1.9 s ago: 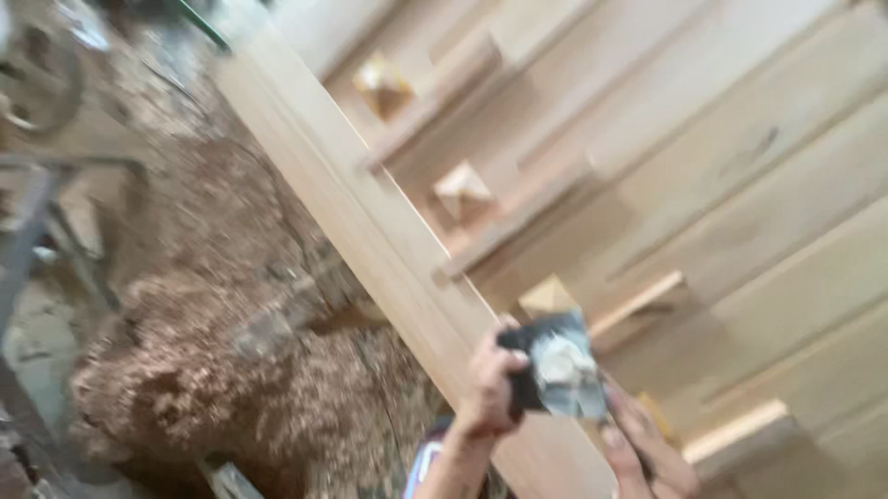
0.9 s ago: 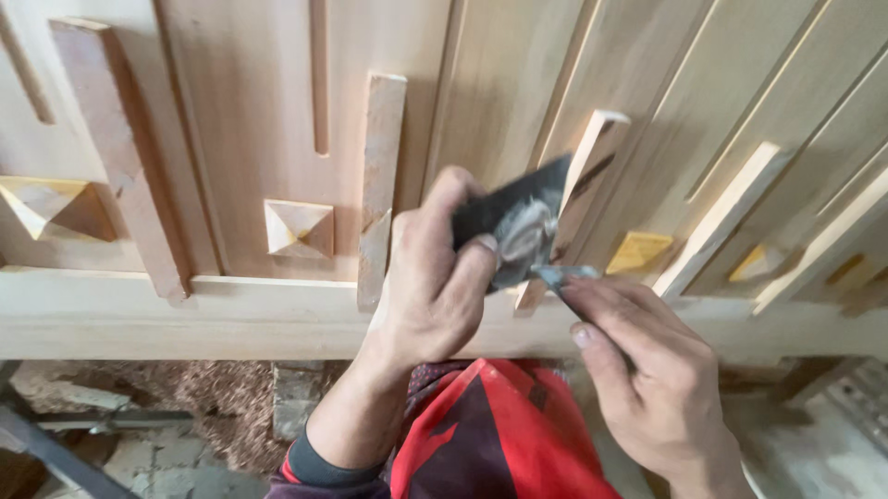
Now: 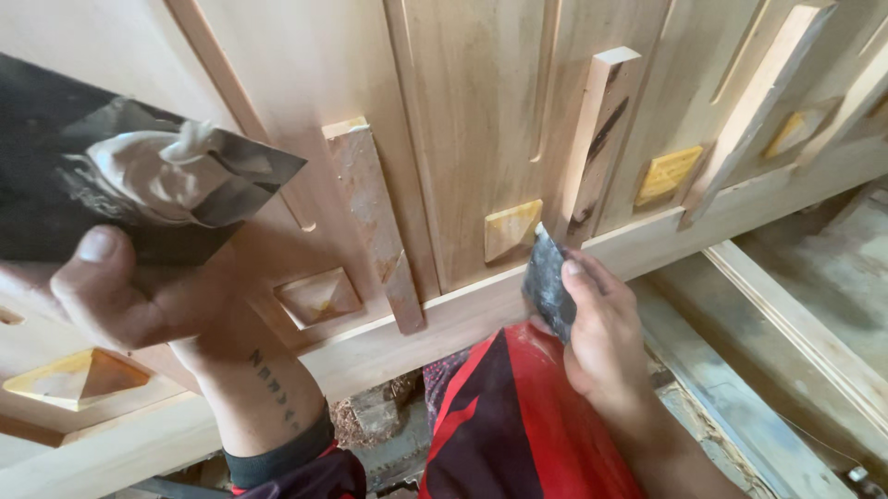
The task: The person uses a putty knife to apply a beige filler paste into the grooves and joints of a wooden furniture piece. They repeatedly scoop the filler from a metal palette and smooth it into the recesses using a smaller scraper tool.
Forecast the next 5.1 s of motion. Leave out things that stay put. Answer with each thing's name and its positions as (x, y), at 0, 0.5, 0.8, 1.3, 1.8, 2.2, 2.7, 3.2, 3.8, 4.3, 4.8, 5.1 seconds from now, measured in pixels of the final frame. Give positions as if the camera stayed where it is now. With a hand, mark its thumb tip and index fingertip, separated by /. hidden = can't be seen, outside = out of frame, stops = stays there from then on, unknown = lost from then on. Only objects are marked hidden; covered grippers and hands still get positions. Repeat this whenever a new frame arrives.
dark metal palette with beige filler: (132, 169) (168, 155) (166, 154) (183, 157) (171, 121) (160, 110) (32, 271) (443, 358) (467, 382) (462, 379) (450, 381) (442, 380)
small steel scraper blade: (549, 281) (542, 263) (555, 265) (559, 271) (568, 224) (558, 285) (620, 248) (595, 175) (594, 175) (599, 185) (603, 149) (571, 214)
left hand: (143, 240)/(113, 203) (138, 224)/(114, 201) (153, 228)/(128, 208) (135, 228)/(119, 205) (119, 188)/(99, 134) (109, 165)/(84, 118) (38, 287)/outside (399, 375)/(400, 346) (425, 385)/(429, 359) (419, 375)/(422, 351) (403, 379)/(409, 353) (394, 380)/(400, 351)
right hand: (571, 269)/(555, 255) (552, 271)/(545, 251) (572, 254)/(560, 232) (576, 248)/(559, 234) (584, 219)/(570, 201) (564, 303)/(586, 265) (657, 292)/(628, 261) (558, 228)/(554, 189) (545, 211)/(536, 188) (569, 240)/(556, 214) (560, 200)/(552, 170) (553, 272)/(534, 246)

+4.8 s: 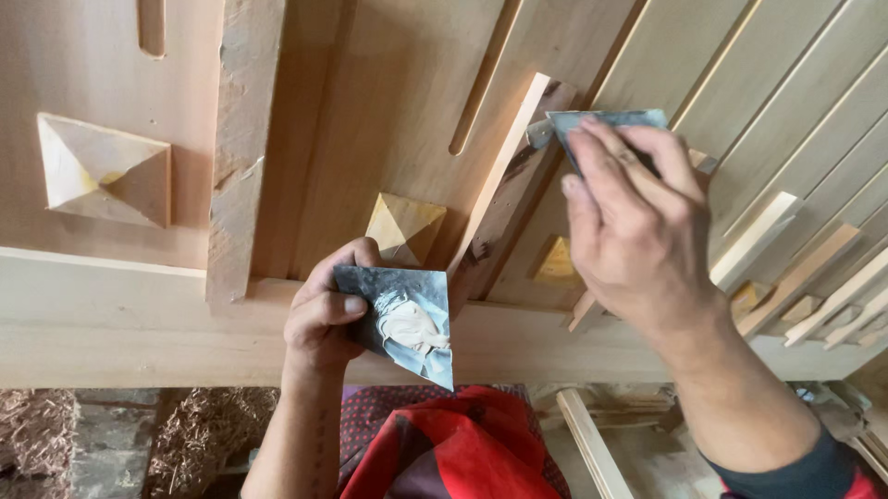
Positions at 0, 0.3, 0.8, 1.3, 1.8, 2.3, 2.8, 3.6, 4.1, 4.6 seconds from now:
dark metal palette with beige filler: (400, 319) (390, 317) (390, 312) (379, 302) (354, 306) (359, 301) (355, 319) (368, 310) (336, 321) (340, 330)
small steel scraper blade: (610, 136) (573, 178) (591, 148) (554, 192) (511, 228) (519, 229) (504, 267) (444, 325) (500, 248) (503, 248)
left hand: (355, 296)/(365, 280) (344, 295)/(355, 277) (338, 297)/(355, 277) (328, 291)/(342, 264) (304, 312)/(314, 276) (319, 316)/(317, 285) (301, 325)/(315, 292) (359, 332)/(348, 329) (302, 341)/(302, 309) (311, 353)/(310, 323)
right hand: (562, 174)/(566, 144) (536, 235)/(534, 199) (540, 198)/(539, 164) (508, 243)/(505, 209) (493, 277)/(482, 240) (488, 281)/(472, 245) (485, 300)/(472, 270) (445, 373)/(428, 345) (471, 298)/(466, 271) (471, 289)/(465, 260)

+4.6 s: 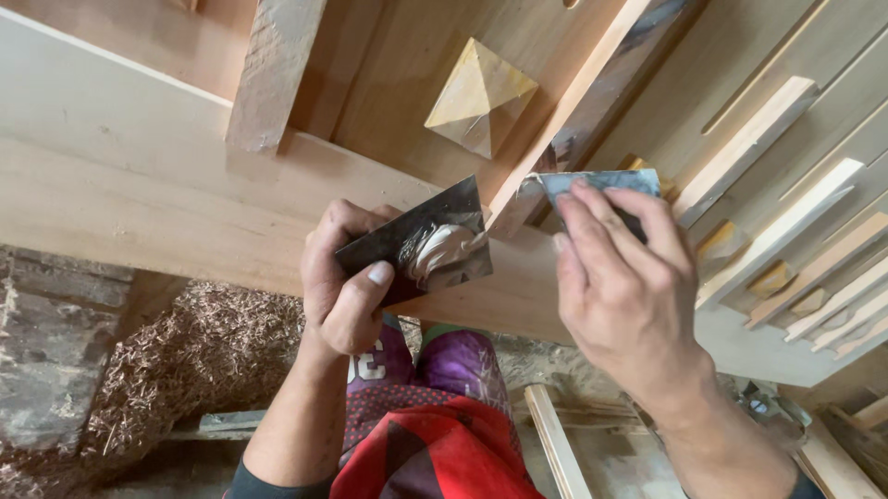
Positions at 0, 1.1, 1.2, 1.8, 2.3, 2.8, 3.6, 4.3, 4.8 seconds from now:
dark metal palette with beige filler: (423, 243) (383, 212) (386, 211) (479, 267) (506, 262) (561, 269) (558, 106) (593, 109) (596, 116)
small steel scraper blade: (604, 195) (556, 214) (552, 232) (572, 321) (613, 306) (614, 312) (694, 246) (735, 164) (715, 136)
left hand: (387, 261)/(387, 229) (329, 257)/(325, 223) (328, 257)/(324, 223) (432, 282)/(436, 260) (462, 267)/(464, 242) (526, 288)/(532, 266) (523, 130)/(512, 85) (565, 79)/(558, 76) (559, 84)/(560, 80)
right hand: (552, 236)/(554, 202) (523, 262)/(520, 224) (507, 279)/(505, 244) (593, 363)/(578, 310) (605, 350)/(608, 311) (603, 354)/(606, 322) (699, 263)/(701, 232) (694, 176)/(713, 150) (720, 144)/(715, 131)

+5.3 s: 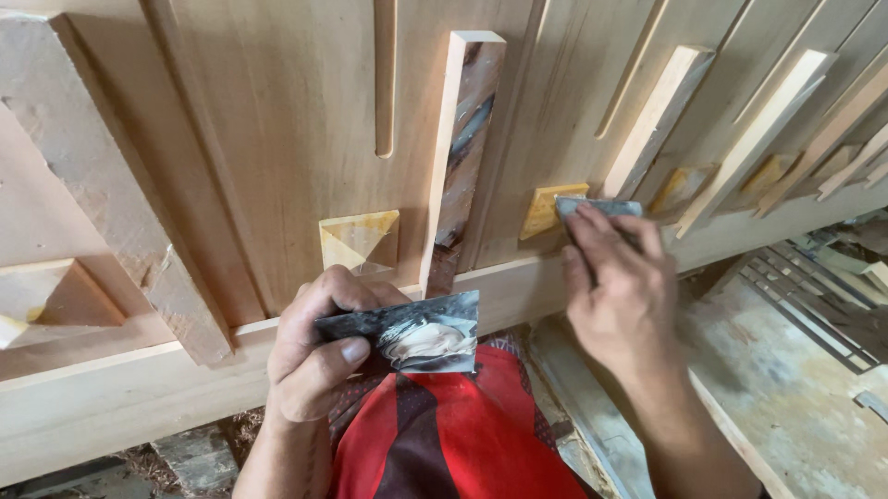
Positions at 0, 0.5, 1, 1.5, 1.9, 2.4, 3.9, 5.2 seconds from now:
dark metal palette with beige filler: (409, 334) (421, 334) (472, 282) (433, 284) (428, 283) (412, 278) (450, 273) (429, 264)
small steel scraper blade: (599, 215) (565, 221) (548, 327) (563, 267) (585, 247) (590, 246) (583, 253) (565, 240)
left hand: (355, 353)/(364, 328) (365, 353)/(375, 328) (425, 304)/(427, 281) (380, 309)/(377, 277) (373, 309)/(372, 279) (359, 302)/(362, 276) (412, 306)/(410, 278) (401, 293)/(392, 266)
right hand: (571, 242)/(572, 211) (581, 255)/(566, 224) (557, 368)/(552, 317) (608, 247)/(579, 234) (624, 218)/(591, 213) (622, 221)/(594, 214) (608, 224)/(582, 209) (563, 276)/(553, 250)

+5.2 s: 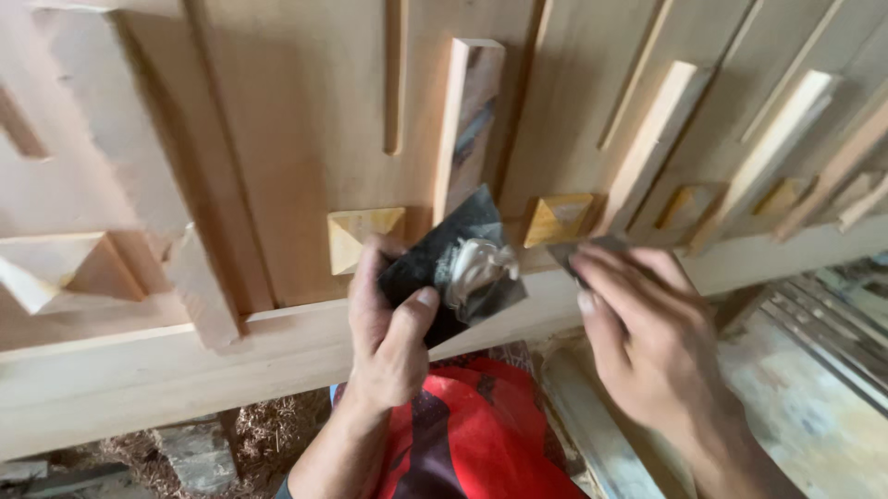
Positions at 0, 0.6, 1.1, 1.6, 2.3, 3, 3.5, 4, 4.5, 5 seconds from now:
dark metal palette with beige filler: (455, 269) (440, 264) (350, 380) (349, 402) (329, 395) (309, 390) (280, 394) (278, 393) (288, 386) (403, 331)
small steel scraper blade: (588, 258) (557, 297) (502, 246) (438, 267) (415, 277) (440, 299) (416, 279) (372, 321) (380, 355) (533, 330)
left hand: (426, 294)/(419, 268) (408, 292)/(400, 268) (345, 425)/(320, 410) (347, 418)/(323, 418) (332, 416)/(308, 412) (316, 419)/(295, 409) (293, 416)/(269, 407) (291, 414)/(268, 405) (296, 414)/(265, 402) (364, 371)/(350, 345)
right hand: (585, 292)/(576, 266) (569, 330)/(553, 304) (511, 323)/(470, 284) (468, 333)/(415, 296) (445, 333)/(392, 296) (466, 350)/(423, 329) (449, 331)/(407, 304) (392, 348)/(353, 316) (409, 399)/(365, 362) (561, 379)/(532, 335)

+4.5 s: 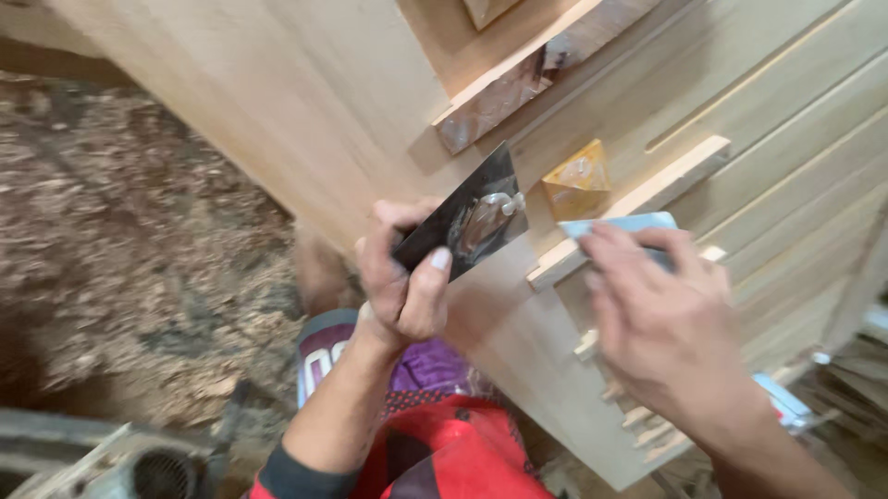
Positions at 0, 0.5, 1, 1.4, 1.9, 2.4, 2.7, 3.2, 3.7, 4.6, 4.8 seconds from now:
dark metal palette with beige filler: (469, 218) (590, 239) (744, 238) (776, 140) (790, 97) (783, 89) (774, 85) (778, 85) (783, 87) (782, 82) (781, 74)
small steel scraper blade: (622, 234) (689, 283) (755, 287) (667, 288) (689, 249) (708, 217) (690, 240) (715, 216) (702, 222) (649, 230) (657, 226)
left hand: (434, 247)/(426, 216) (557, 245)/(556, 221) (730, 233)/(738, 220) (777, 138)/(781, 121) (803, 84)/(796, 67) (800, 72)/(791, 54) (793, 65)/(786, 45) (799, 63)/(790, 45) (804, 64)/(792, 46) (808, 58)/(795, 37) (805, 49)/(793, 29)
right hand: (593, 281)/(585, 236) (679, 323)/(688, 285) (747, 317)/(757, 288) (692, 298)/(671, 277) (707, 254)/(685, 247) (709, 219)/(704, 215) (701, 251)/(681, 243) (715, 221)/(711, 214) (714, 233)/(695, 225) (666, 243)/(657, 222) (672, 235)/(666, 218)

